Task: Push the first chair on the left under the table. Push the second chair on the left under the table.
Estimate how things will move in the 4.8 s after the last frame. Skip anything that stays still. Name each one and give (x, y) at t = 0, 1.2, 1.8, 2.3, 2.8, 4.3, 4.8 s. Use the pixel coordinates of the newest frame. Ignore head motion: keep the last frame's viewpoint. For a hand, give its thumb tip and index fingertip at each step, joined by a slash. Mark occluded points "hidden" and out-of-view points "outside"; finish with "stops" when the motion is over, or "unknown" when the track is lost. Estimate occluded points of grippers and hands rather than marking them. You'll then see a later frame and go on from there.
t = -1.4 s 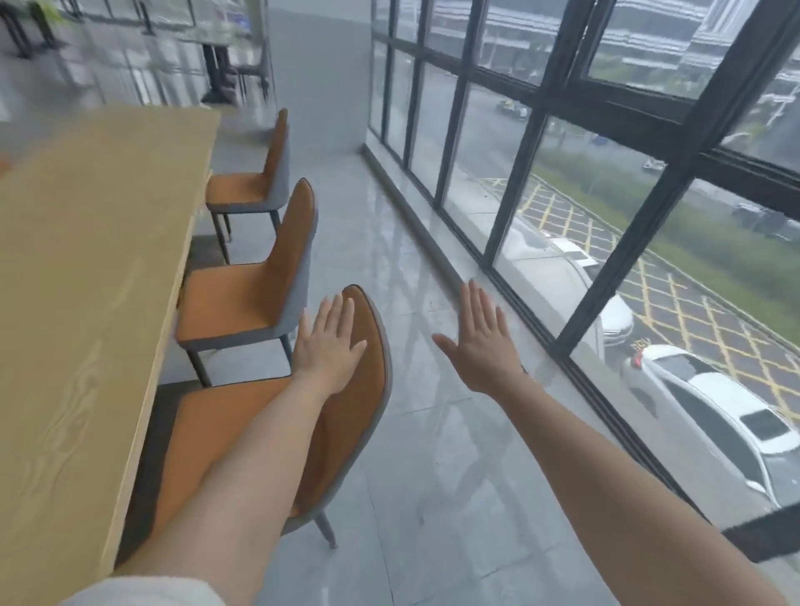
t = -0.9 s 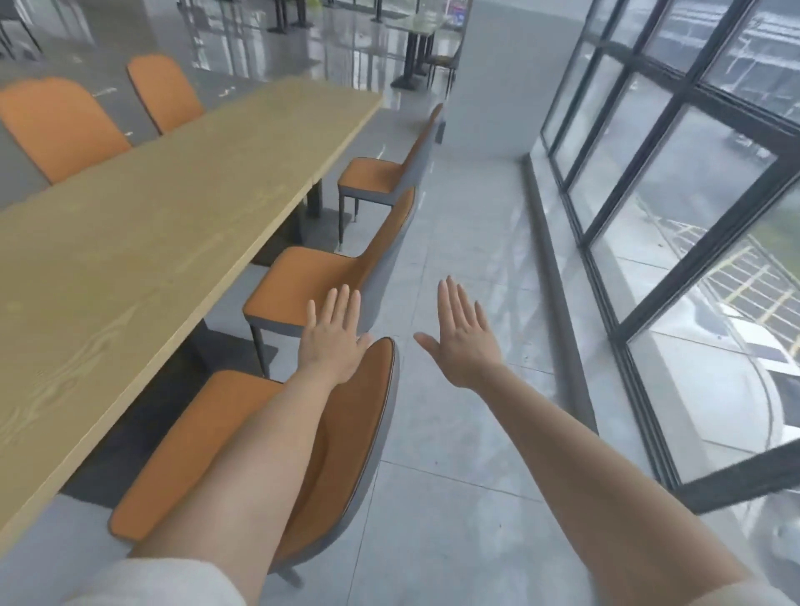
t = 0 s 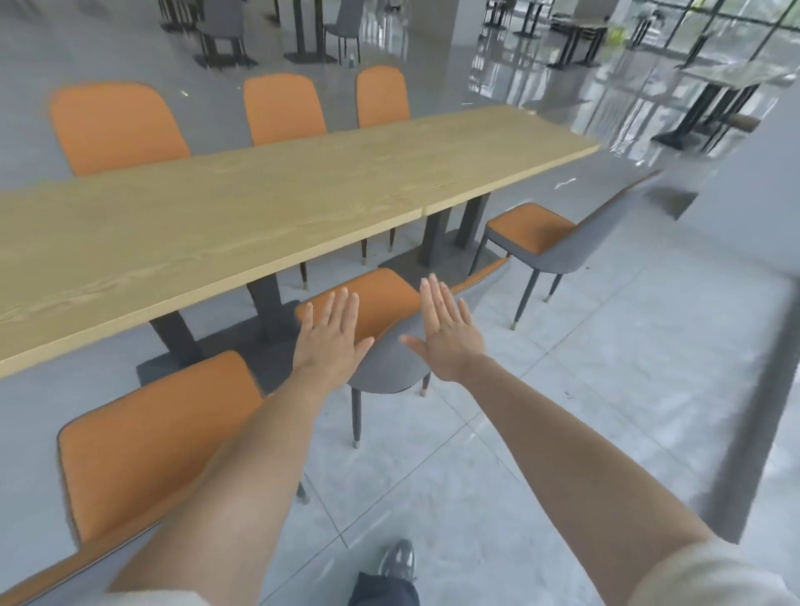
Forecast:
orange chair with grey back: (381, 325) (381, 328) (407, 320) (434, 300) stops
left hand: (371, 331)/(351, 287) (436, 309)/(431, 302) (473, 294)/(468, 289) (501, 268)/(499, 263) (506, 271)/(499, 264) (536, 238)/(480, 237) (464, 291)/(428, 266)
right hand: (401, 330)/(425, 278) (498, 267)/(490, 270) (526, 255)/(524, 256) (552, 238)/(548, 239) (551, 240)/(545, 243) (517, 228)/(505, 199) (483, 262)/(465, 224)

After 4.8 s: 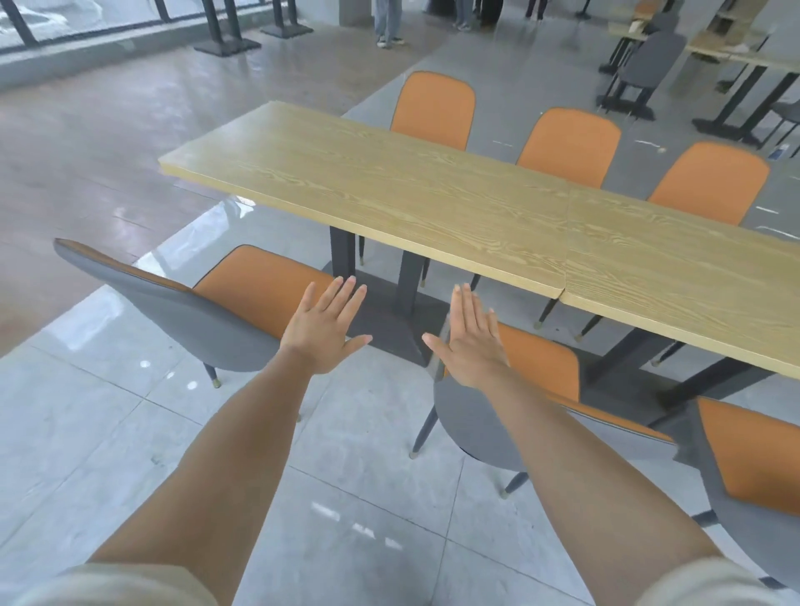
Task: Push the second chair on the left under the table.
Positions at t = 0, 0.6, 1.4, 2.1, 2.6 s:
orange chair with grey back: (235, 309) (235, 309) (254, 309) (258, 318) (292, 330)
left hand: (370, 330)/(363, 280) (139, 309)/(145, 237) (84, 268)/(115, 251) (108, 280)/(135, 280) (158, 301)/(183, 299)
right hand: (428, 329)/(457, 285) (183, 292)/(224, 243) (153, 296)/(148, 282) (190, 300)/(176, 296) (231, 318)/(218, 316)

